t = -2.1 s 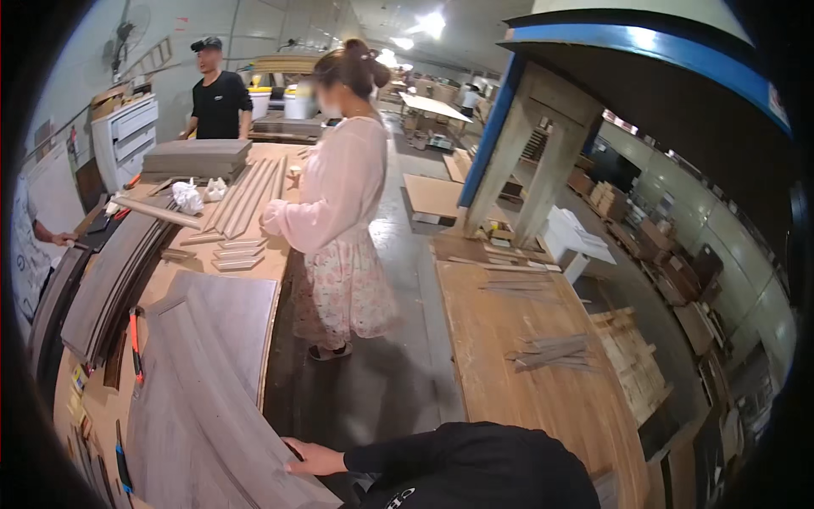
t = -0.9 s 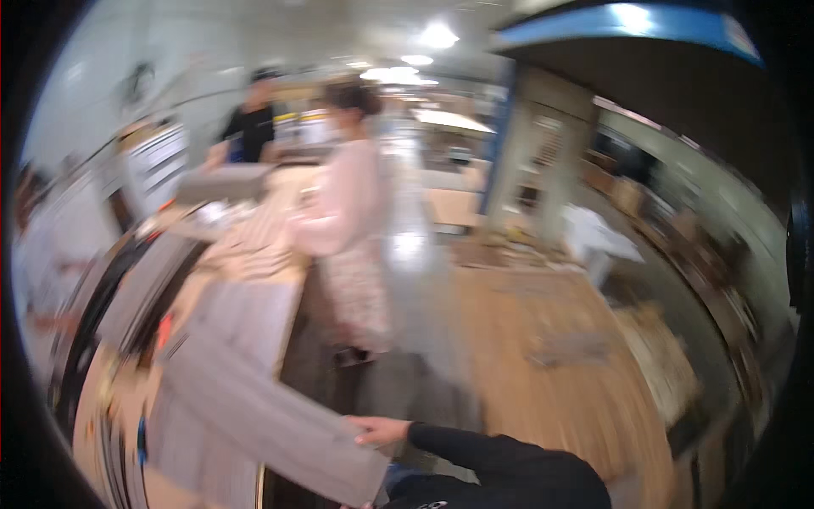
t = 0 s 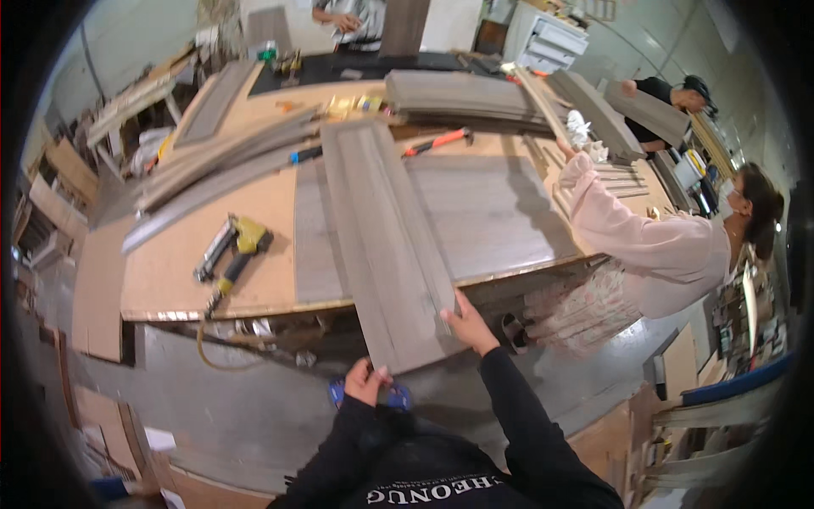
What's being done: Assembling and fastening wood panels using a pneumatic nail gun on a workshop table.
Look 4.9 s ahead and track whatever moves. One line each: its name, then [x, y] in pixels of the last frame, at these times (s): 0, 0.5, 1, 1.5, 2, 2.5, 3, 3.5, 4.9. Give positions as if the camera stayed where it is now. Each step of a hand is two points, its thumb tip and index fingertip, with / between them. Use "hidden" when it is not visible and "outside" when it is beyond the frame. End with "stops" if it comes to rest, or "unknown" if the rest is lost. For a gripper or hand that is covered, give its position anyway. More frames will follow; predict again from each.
yellow pneumatic nail gun: [237, 251] [237, 251] [237, 251] [226, 247] [265, 341] [326, 378] [329, 379] [327, 381] [236, 252]
left hand: [383, 369]/[383, 361] [387, 370]/[372, 351] [380, 362]/[368, 346] [241, 272]/[227, 243] [269, 359]/[264, 329] [335, 396]/[334, 375] [339, 397]/[338, 377] [338, 399]/[316, 373] [364, 343]/[363, 328]
right hand: [444, 314]/[452, 285] [399, 366]/[390, 333] [392, 354]/[382, 330] [391, 362]/[377, 339] [399, 358]/[386, 335] [402, 359]/[388, 335] [403, 359]/[390, 335] [396, 360]/[383, 335] [451, 316]/[455, 305]

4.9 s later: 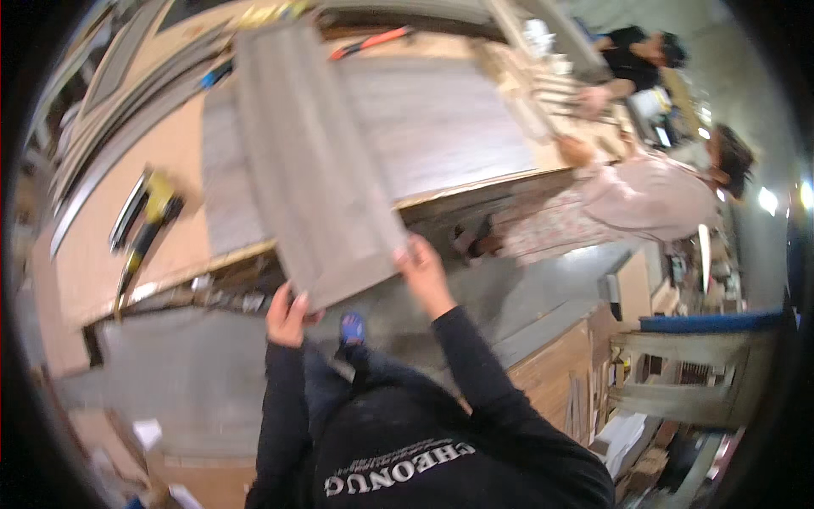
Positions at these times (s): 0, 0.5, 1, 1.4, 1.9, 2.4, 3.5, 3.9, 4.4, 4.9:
grey framed wood door panel: [312, 159] [289, 208] [316, 229] [332, 223] [339, 182] [349, 148] [356, 137] [350, 136] [349, 134] [333, 128]
left hand: [301, 296]/[298, 276] [283, 373]/[274, 355] [192, 340]/[196, 339] [217, 351]/[205, 337] [233, 287]/[229, 280] [243, 249]/[219, 233] [238, 193]/[209, 193] [237, 191]/[209, 191] [238, 191]/[210, 189] [245, 192]/[216, 183]
right hand: [396, 251]/[399, 236] [339, 284]/[342, 273] [296, 350]/[292, 340] [284, 350]/[283, 356] [291, 170]/[294, 143] [305, 129]/[313, 105] [290, 135]/[300, 111] [279, 138]/[288, 115] [274, 139]/[284, 115] [217, 160]/[230, 133]

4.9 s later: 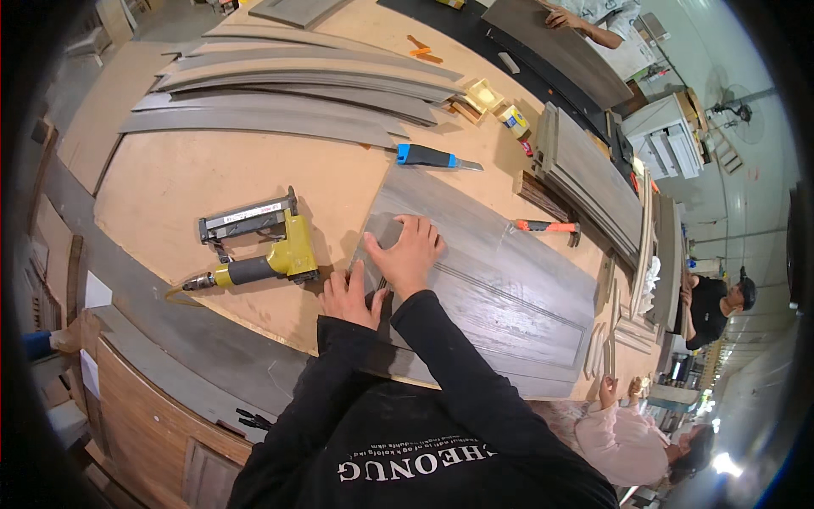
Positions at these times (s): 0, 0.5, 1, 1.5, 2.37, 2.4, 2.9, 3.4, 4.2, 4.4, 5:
grey framed wood door panel: [483, 299] [477, 317] stops
yellow pneumatic nail gun: [265, 246] [261, 243] [287, 216] [255, 190] [95, 271] [95, 270] [97, 270] [95, 272] [101, 275] stops
left hand: [379, 293]/[358, 262] [263, 283]/[259, 235] [273, 239]/[286, 212] [261, 211]/[260, 195] [95, 266]/[95, 272] [96, 265]/[95, 271] [97, 266]/[96, 273] [95, 266]/[95, 273] [103, 270]/[102, 276] stops
right hand: [373, 238]/[402, 221] [378, 238]/[403, 221] [356, 264]/[413, 225] [353, 265]/[405, 223] [368, 264]/[414, 225] stops

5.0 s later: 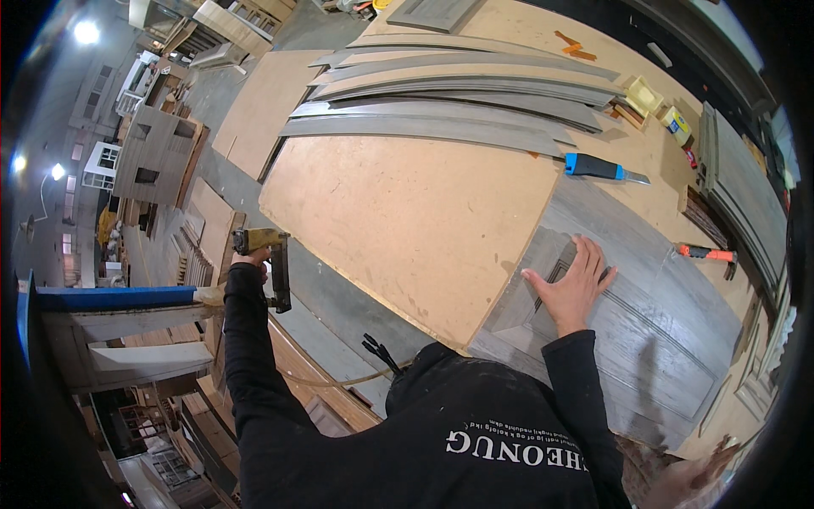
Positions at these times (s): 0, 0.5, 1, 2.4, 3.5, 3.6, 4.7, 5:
yellow pneumatic nail gun: [263, 255] [265, 255] [265, 256] [533, 245] [577, 284] [572, 283] [569, 272] [538, 278]
copper-coloured strip of nails: hidden hidden hidden hidden hidden hidden [475, 207] [490, 169]
left hand: [268, 251]/[265, 254] [270, 253]/[266, 254] [271, 255]/[267, 254] [458, 302]/[460, 270] [499, 287]/[500, 262] [510, 281]/[509, 259] [444, 271]/[439, 250] [454, 349]/[474, 290]
right hand: [530, 275]/[578, 240] [530, 275]/[578, 240] [529, 275]/[579, 239] [548, 247]/[530, 258] [583, 312]/[566, 316] [581, 313]/[564, 318] [572, 304]/[559, 309] [567, 292]/[554, 306]

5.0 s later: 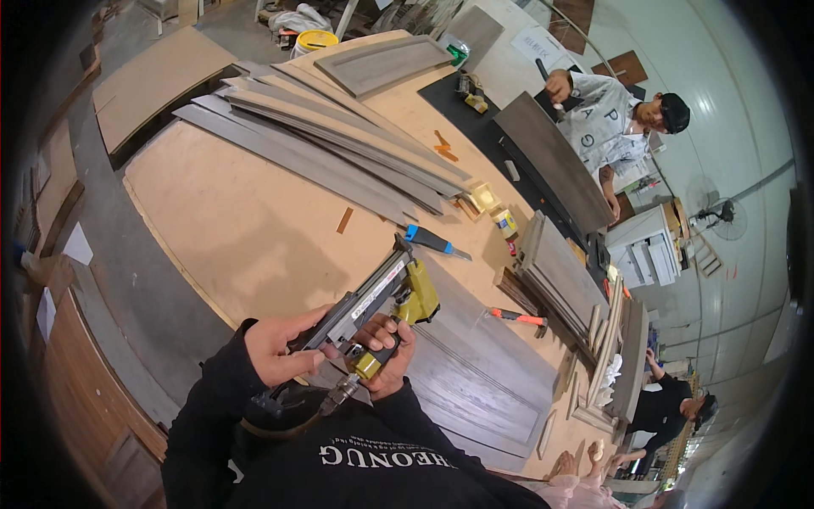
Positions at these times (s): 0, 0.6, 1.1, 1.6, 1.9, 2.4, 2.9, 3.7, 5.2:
yellow pneumatic nail gun: [388, 305] [384, 296] [279, 240] [267, 237] [274, 244] [274, 282] [273, 363] [317, 430] [335, 383]
left hand: [317, 358]/[336, 307] [289, 350]/[311, 305] [368, 402]/[375, 388] [380, 408]/[388, 394] [377, 414]/[385, 404] [211, 449]/[167, 401] [232, 469]/[207, 443] [249, 437]/[245, 419] [286, 361]/[288, 357]
right hand: [406, 323]/[395, 333] [412, 311]/[382, 311] [281, 243]/[269, 241] [268, 251]/[257, 234] [277, 257]/[266, 251] [296, 282]/[288, 286] [303, 366]/[296, 377] [338, 434]/[327, 437] [351, 397]/[338, 400]

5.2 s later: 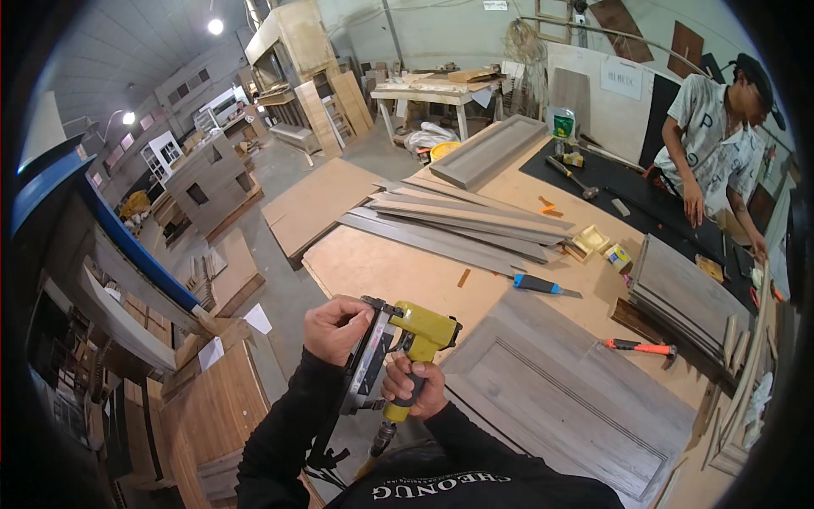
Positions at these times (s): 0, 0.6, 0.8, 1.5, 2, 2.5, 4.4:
yellow pneumatic nail gun: [402, 346] [432, 330] [418, 329] [371, 323] [370, 324] [375, 322] [535, 341]
left hand: [367, 314]/[369, 313] [313, 293]/[318, 293] [249, 325]/[250, 326] [229, 392]/[230, 385] [227, 398]/[229, 392] [230, 395]/[232, 389] [476, 282]/[475, 278]
right hand: [417, 367]/[409, 371] [447, 349]/[439, 353] [444, 340]/[422, 326] [374, 328]/[373, 338] [372, 329]/[371, 338] [377, 329]/[372, 331] [546, 364]/[535, 362]

